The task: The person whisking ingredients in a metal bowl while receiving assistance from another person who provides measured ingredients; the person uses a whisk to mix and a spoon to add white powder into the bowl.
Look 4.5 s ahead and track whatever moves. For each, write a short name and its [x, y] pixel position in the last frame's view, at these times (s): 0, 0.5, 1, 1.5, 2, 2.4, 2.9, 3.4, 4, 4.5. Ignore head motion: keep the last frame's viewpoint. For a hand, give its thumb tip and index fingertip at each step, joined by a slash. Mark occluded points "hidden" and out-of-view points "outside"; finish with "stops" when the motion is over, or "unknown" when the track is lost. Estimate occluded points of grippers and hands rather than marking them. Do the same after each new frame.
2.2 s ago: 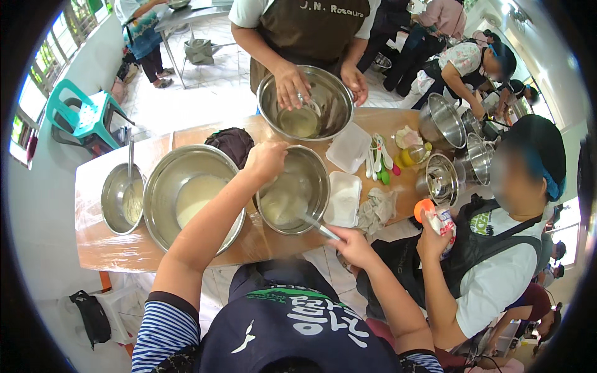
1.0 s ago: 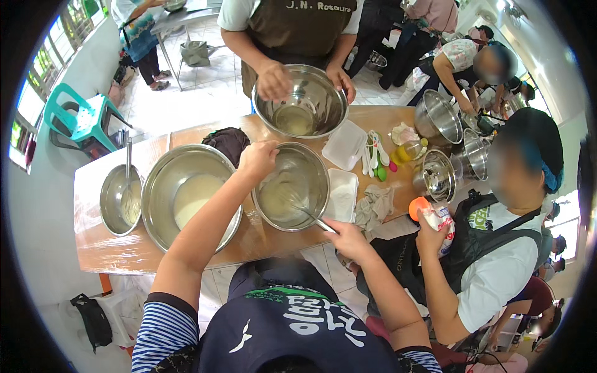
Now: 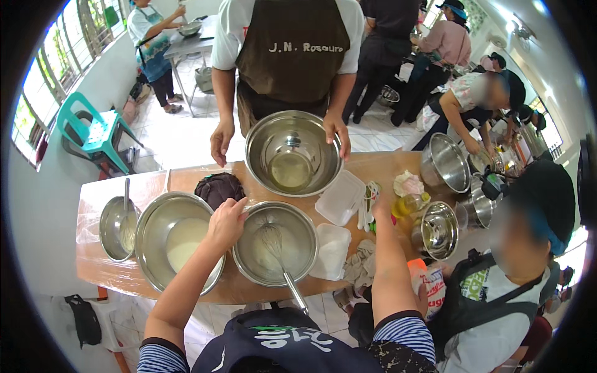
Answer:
white measuring spoon set on a ring: [368, 203] [383, 196] [391, 185] [177, 248] [172, 220] [166, 223] [169, 224] [163, 211] [179, 228] [190, 216]
left hand: [247, 214]/[247, 198] [272, 206]/[274, 189] [253, 210]/[257, 186] [224, 218]/[253, 199] [193, 182]/[206, 195] [180, 177]/[194, 184] [187, 186]/[202, 192] [188, 212]/[180, 187] [178, 201]/[194, 200] [187, 205]/[198, 206]
right hand: [380, 198]/[380, 194] [383, 192]/[385, 193] [411, 179]/[400, 183] [273, 225]/[273, 218] [229, 223]/[236, 210] [208, 210]/[213, 196] [192, 197]/[201, 209] [177, 186]/[182, 201] [194, 192]/[195, 189] [202, 202]/[206, 202]

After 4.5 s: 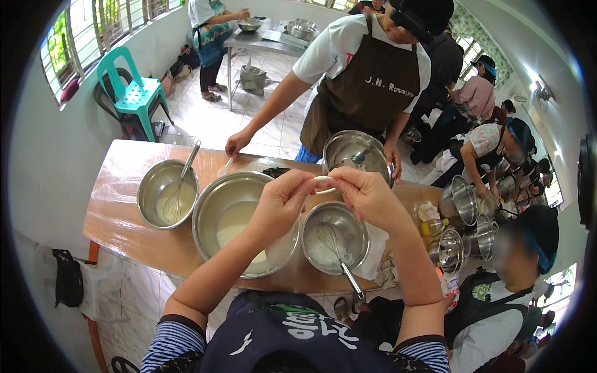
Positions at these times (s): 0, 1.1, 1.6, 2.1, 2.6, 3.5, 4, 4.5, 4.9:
white measuring spoon set on a ring: [315, 191] [330, 197] [340, 201] [357, 220] [433, 200] [424, 228] stops
white measuring spoon with yellow-green label: hidden hidden [395, 202] [415, 220] [479, 194] [423, 243] [400, 258] [374, 259] [385, 260]
left hand: [312, 182]/[317, 186] [327, 197]/[329, 197] [341, 197]/[343, 197] [363, 218]/[364, 215] [428, 213]/[426, 182] [348, 207]/[348, 193] [348, 227]/[352, 222] [322, 205]/[324, 200] [305, 208]/[304, 202]
right hand: [336, 181]/[331, 183] [356, 203]/[355, 180] [365, 204]/[362, 187] [379, 219]/[378, 220] [457, 188]/[454, 194] [406, 223]/[407, 223] [399, 257]/[397, 256] [369, 267]/[369, 264] [356, 269]/[365, 263]

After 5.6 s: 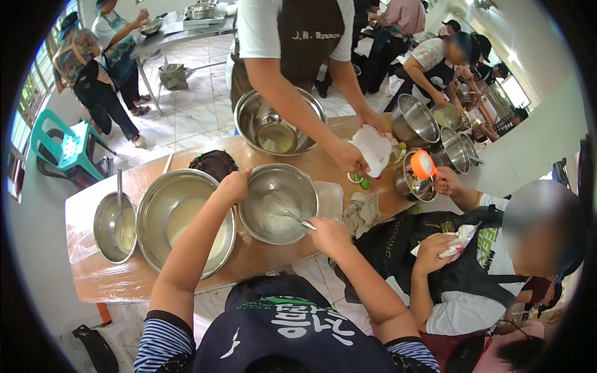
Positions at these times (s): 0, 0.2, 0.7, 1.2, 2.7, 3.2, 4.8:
metal wire whisk: [298, 220] [303, 204] [296, 228] [299, 235] [294, 242] [292, 240] [298, 239]
left hand: [242, 184]/[250, 169] [243, 186]/[253, 171] [252, 179]/[253, 169] [254, 173]/[253, 165] [257, 175]/[257, 168] stops
right hand: [311, 230]/[313, 223] [320, 221]/[321, 215] [317, 236]/[317, 228] [313, 244]/[311, 233] [309, 248]/[306, 237] stops

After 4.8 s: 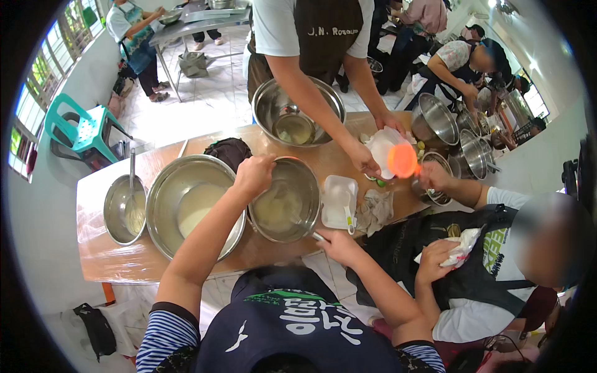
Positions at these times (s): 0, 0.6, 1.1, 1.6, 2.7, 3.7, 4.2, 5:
metal wire whisk: [308, 230] [311, 216] [311, 217] [301, 235] [294, 221] [303, 212] [303, 212] [289, 215]
medium steel mixing bowl: [284, 200] [287, 196] [287, 195] [286, 198] [295, 193] [289, 190] stops
white measuring spoon with yellow-green label: [347, 211] [347, 211] [347, 211] [347, 211] [347, 211] [341, 205] [348, 206] [333, 198]
left hand: [273, 164]/[275, 157] [275, 162]/[276, 154] [277, 162]/[278, 154] [278, 163]/[279, 155] [277, 159]/[277, 152] [272, 155]/[272, 149] [269, 158]/[268, 150] [291, 209]/[279, 213]
right hand: [319, 242]/[316, 230] [322, 243]/[320, 228] [325, 235]/[325, 224] [322, 245]/[318, 231] [297, 239]/[301, 224] [340, 222]/[340, 220] [350, 224]/[347, 221] [340, 219]/[336, 213]

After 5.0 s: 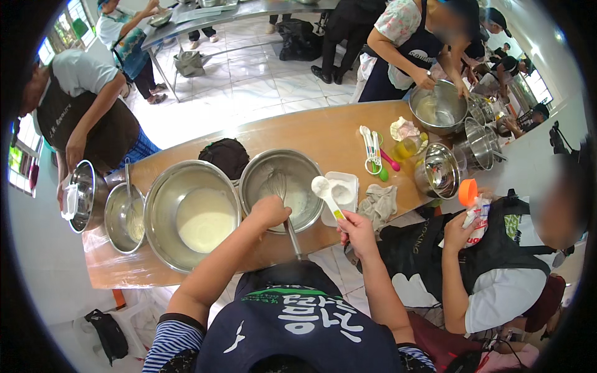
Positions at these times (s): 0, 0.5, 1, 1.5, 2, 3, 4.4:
metal wire whisk: [286, 216] [266, 209] [261, 218] [273, 216] [288, 213] [300, 237] [316, 219]
white measuring spoon with yellow-green label: [329, 199] [304, 186] [311, 189] [356, 195] [344, 211] stops
left hand: [289, 209]/[277, 214] [270, 201]/[259, 205] [265, 209]/[253, 212] [275, 208]/[265, 213] [288, 205]/[281, 212] [265, 166]/[264, 159] [276, 166]/[277, 159]
right hand: [339, 219]/[335, 212] [317, 202]/[315, 195] [328, 212]/[323, 205] [359, 212]/[359, 205] [305, 234]/[309, 217] [320, 251]/[317, 233] [327, 248]/[324, 231]

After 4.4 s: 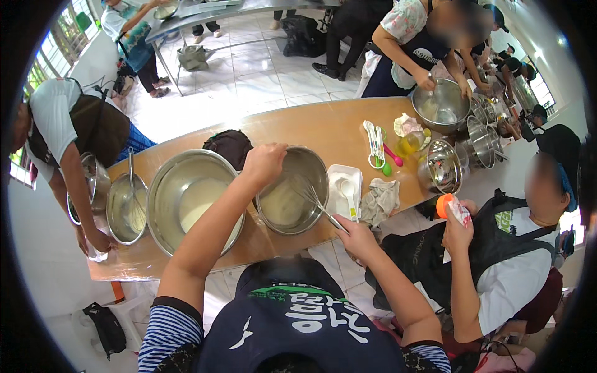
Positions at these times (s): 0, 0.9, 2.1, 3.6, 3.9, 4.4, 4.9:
metal wire whisk: [323, 209] [314, 224] [303, 225] [305, 227] [309, 218] [318, 209] [316, 226]
right hand: [333, 239]/[330, 222] [324, 236]/[324, 220] [322, 243]/[318, 227] [325, 242]/[322, 224] [326, 238]/[324, 221] [324, 236]/[322, 218] [324, 243]/[321, 225]

